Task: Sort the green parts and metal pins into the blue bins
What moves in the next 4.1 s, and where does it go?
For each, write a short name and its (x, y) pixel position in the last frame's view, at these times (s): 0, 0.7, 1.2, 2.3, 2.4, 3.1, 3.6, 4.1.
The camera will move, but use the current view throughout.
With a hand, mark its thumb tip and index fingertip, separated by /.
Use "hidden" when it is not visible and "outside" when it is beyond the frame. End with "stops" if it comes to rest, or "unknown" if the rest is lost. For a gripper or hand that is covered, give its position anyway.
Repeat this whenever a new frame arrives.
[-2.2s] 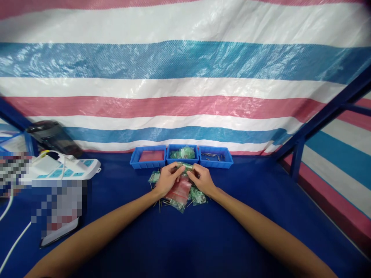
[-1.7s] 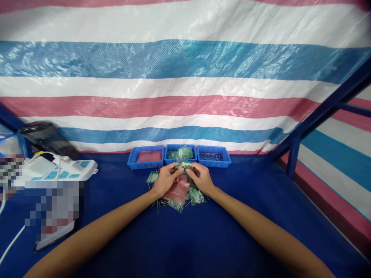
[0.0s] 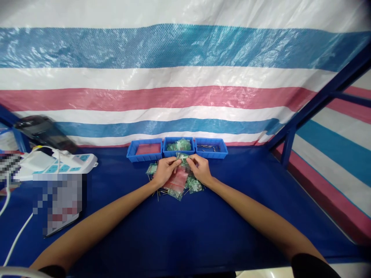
small clear bag of green parts: (183, 159) (181, 159) (182, 159) (187, 144) (187, 141) (182, 143) stops
left hand: (182, 159)/(177, 170) (184, 162)/(179, 166) (185, 163)/(181, 163) (178, 155)/(176, 156) (180, 157)/(178, 161) (176, 153)/(180, 160) stops
right hand: (188, 159)/(188, 163) (186, 161)/(185, 161) (188, 160)/(186, 159) (192, 146)/(192, 148) (194, 142)/(193, 143) (190, 158)/(189, 159) (190, 161)/(188, 162) (190, 162)/(189, 162)

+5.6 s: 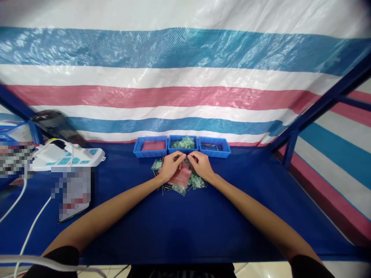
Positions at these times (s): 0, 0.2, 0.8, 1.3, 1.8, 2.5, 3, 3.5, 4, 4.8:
left hand: (187, 156)/(186, 160) (186, 155)/(186, 157) (181, 151)/(183, 153) (185, 155)/(187, 149) stops

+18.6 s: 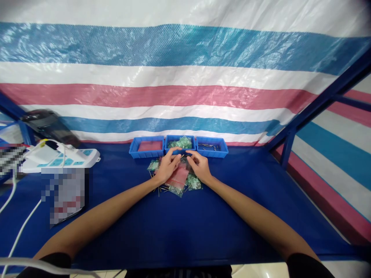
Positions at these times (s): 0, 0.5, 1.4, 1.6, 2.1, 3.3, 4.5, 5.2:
pink plastic zip bag: (179, 176) (179, 176) (179, 176) (179, 176) (179, 176) (179, 173) (185, 151) (184, 151)
left hand: (182, 155)/(182, 150) (181, 154)/(182, 152) (179, 154)/(179, 154) (180, 154)/(182, 152) (181, 154)/(182, 150) (171, 150)/(173, 151) (179, 154)/(178, 155) (179, 155)/(178, 156)
right hand: (188, 158)/(185, 152) (186, 159)/(185, 162) (189, 156)/(187, 163) (190, 156)/(187, 159) (186, 160)/(185, 163) (186, 169)/(188, 172) (190, 156)/(189, 154) (191, 157)/(192, 162)

